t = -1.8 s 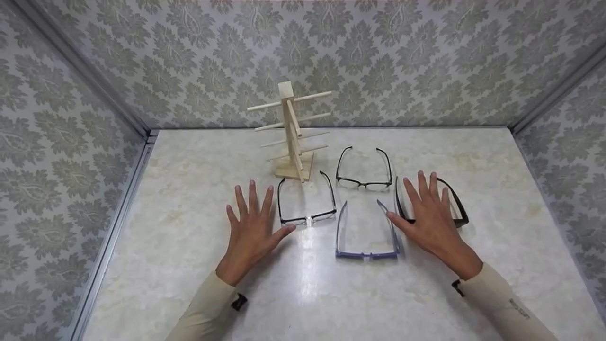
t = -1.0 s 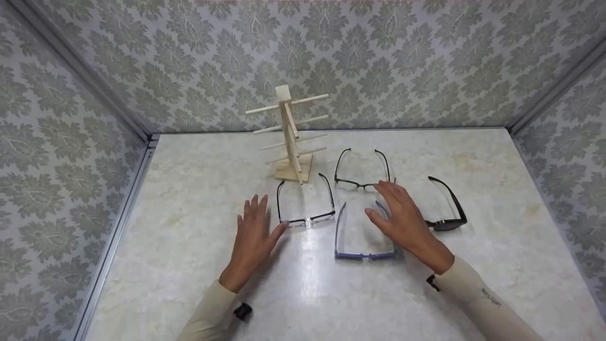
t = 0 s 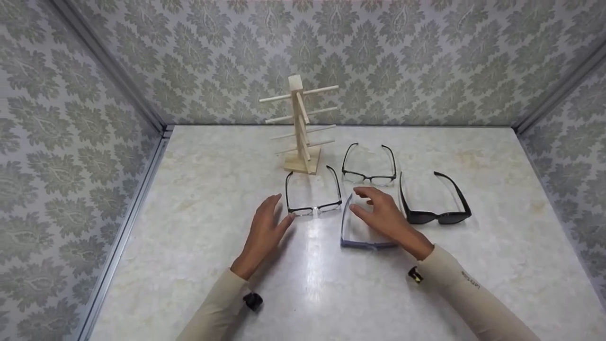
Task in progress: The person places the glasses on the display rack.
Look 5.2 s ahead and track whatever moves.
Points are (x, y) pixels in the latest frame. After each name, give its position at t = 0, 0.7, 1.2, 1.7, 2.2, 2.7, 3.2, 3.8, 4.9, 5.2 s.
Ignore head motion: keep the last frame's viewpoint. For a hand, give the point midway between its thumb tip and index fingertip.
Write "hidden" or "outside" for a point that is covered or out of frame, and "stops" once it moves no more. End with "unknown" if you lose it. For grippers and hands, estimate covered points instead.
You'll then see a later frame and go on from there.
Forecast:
thin black-framed eyeglasses: (314, 208) (314, 208) (314, 208) (313, 209) (314, 210) (316, 206) (314, 201) (311, 192) (310, 180) (309, 176)
left hand: (282, 203) (287, 199) (288, 200) (289, 202) (289, 202) (290, 198) (287, 193) (284, 185) (283, 173) (282, 169)
right hand: (347, 196) (341, 195) (335, 194) (331, 192) (332, 194) (335, 190) (333, 184) (328, 175) (327, 163) (326, 159)

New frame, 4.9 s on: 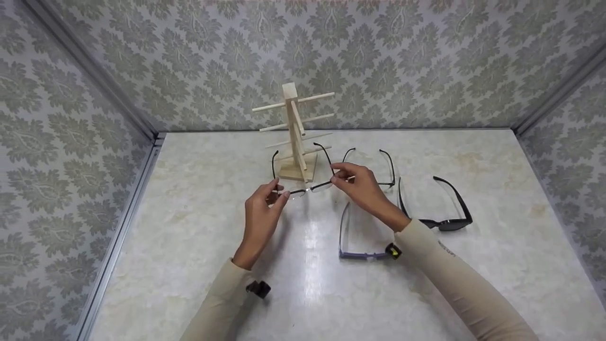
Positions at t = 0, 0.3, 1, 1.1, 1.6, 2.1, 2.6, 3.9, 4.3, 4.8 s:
thin black-framed eyeglasses: (308, 189) (306, 185) (303, 179) stops
left hand: (279, 183) (278, 179) (275, 172) (275, 172) (276, 172) (275, 171) (267, 170) (299, 202) (312, 211) (326, 222)
right hand: (325, 171) (323, 167) (320, 161) (320, 160) (321, 160) (320, 162) (325, 163) (369, 195) (381, 211) (390, 224)

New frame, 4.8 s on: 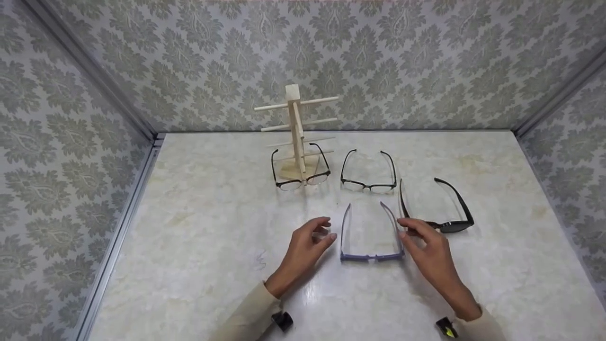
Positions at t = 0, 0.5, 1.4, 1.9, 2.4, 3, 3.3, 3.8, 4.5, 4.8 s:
blue-framed sunglasses: (371, 258) (371, 258) (372, 258) (370, 258) (354, 254) (340, 244) (335, 240) (321, 228) (313, 201) (312, 196)
left hand: (328, 224) (336, 232) (343, 240) (341, 241) (325, 236) (309, 229) (303, 226) (288, 213) (279, 186) (278, 180)
right hand: (392, 226) (393, 238) (392, 239) (390, 240) (376, 235) (361, 224) (356, 219) (344, 204) (334, 179) (333, 173)

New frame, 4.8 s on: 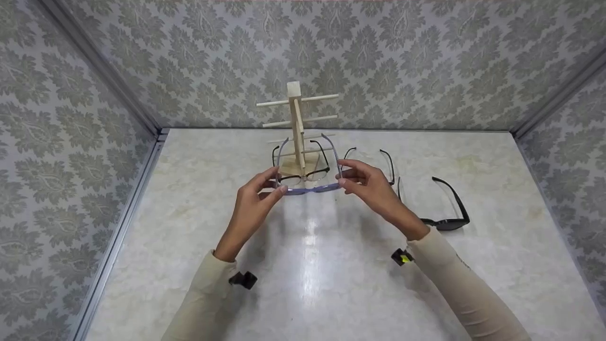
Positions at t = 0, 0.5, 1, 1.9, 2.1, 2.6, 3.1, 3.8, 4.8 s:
blue-framed sunglasses: (311, 190) (309, 181) (305, 173) (303, 162) stops
left hand: (278, 175) (276, 166) (272, 158) (272, 148) (272, 148) (263, 172) (282, 187) (310, 198) (356, 209)
right hand: (332, 169) (331, 160) (325, 152) (322, 142) (325, 142) (360, 161) (378, 177) (395, 179) (457, 192)

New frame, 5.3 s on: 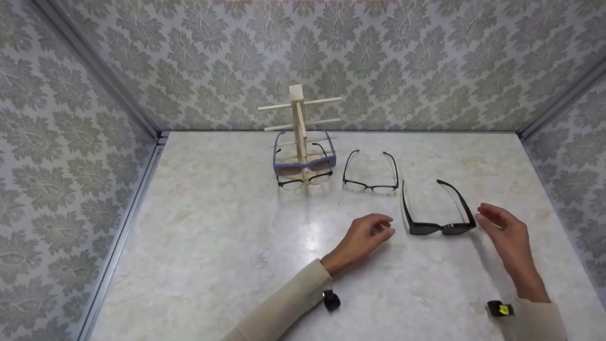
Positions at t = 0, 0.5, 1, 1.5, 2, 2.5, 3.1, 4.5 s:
thick black sunglasses: (441, 228) (441, 228) (442, 228) (446, 229) (438, 224) (419, 220) (400, 215) (370, 204)
left hand: (387, 224) (399, 218) (407, 215) (410, 215) (404, 211) (385, 202) (366, 198) (332, 191)
right hand: (472, 207) (471, 213) (466, 214) (471, 215) (466, 210) (446, 207) (428, 202) (403, 188)

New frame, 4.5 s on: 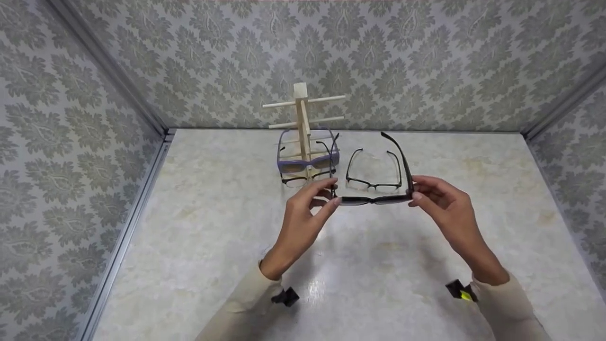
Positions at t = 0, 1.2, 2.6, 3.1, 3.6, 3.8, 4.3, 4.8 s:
thick black sunglasses: (372, 201) (328, 188) (311, 156) (309, 150) stops
left hand: (334, 188) (288, 177) (272, 145) (271, 137) (271, 134) (265, 133) (276, 169) (305, 182)
right hand: (405, 185) (361, 171) (342, 142) (338, 135) (337, 132) (338, 133) (361, 150) (380, 169)

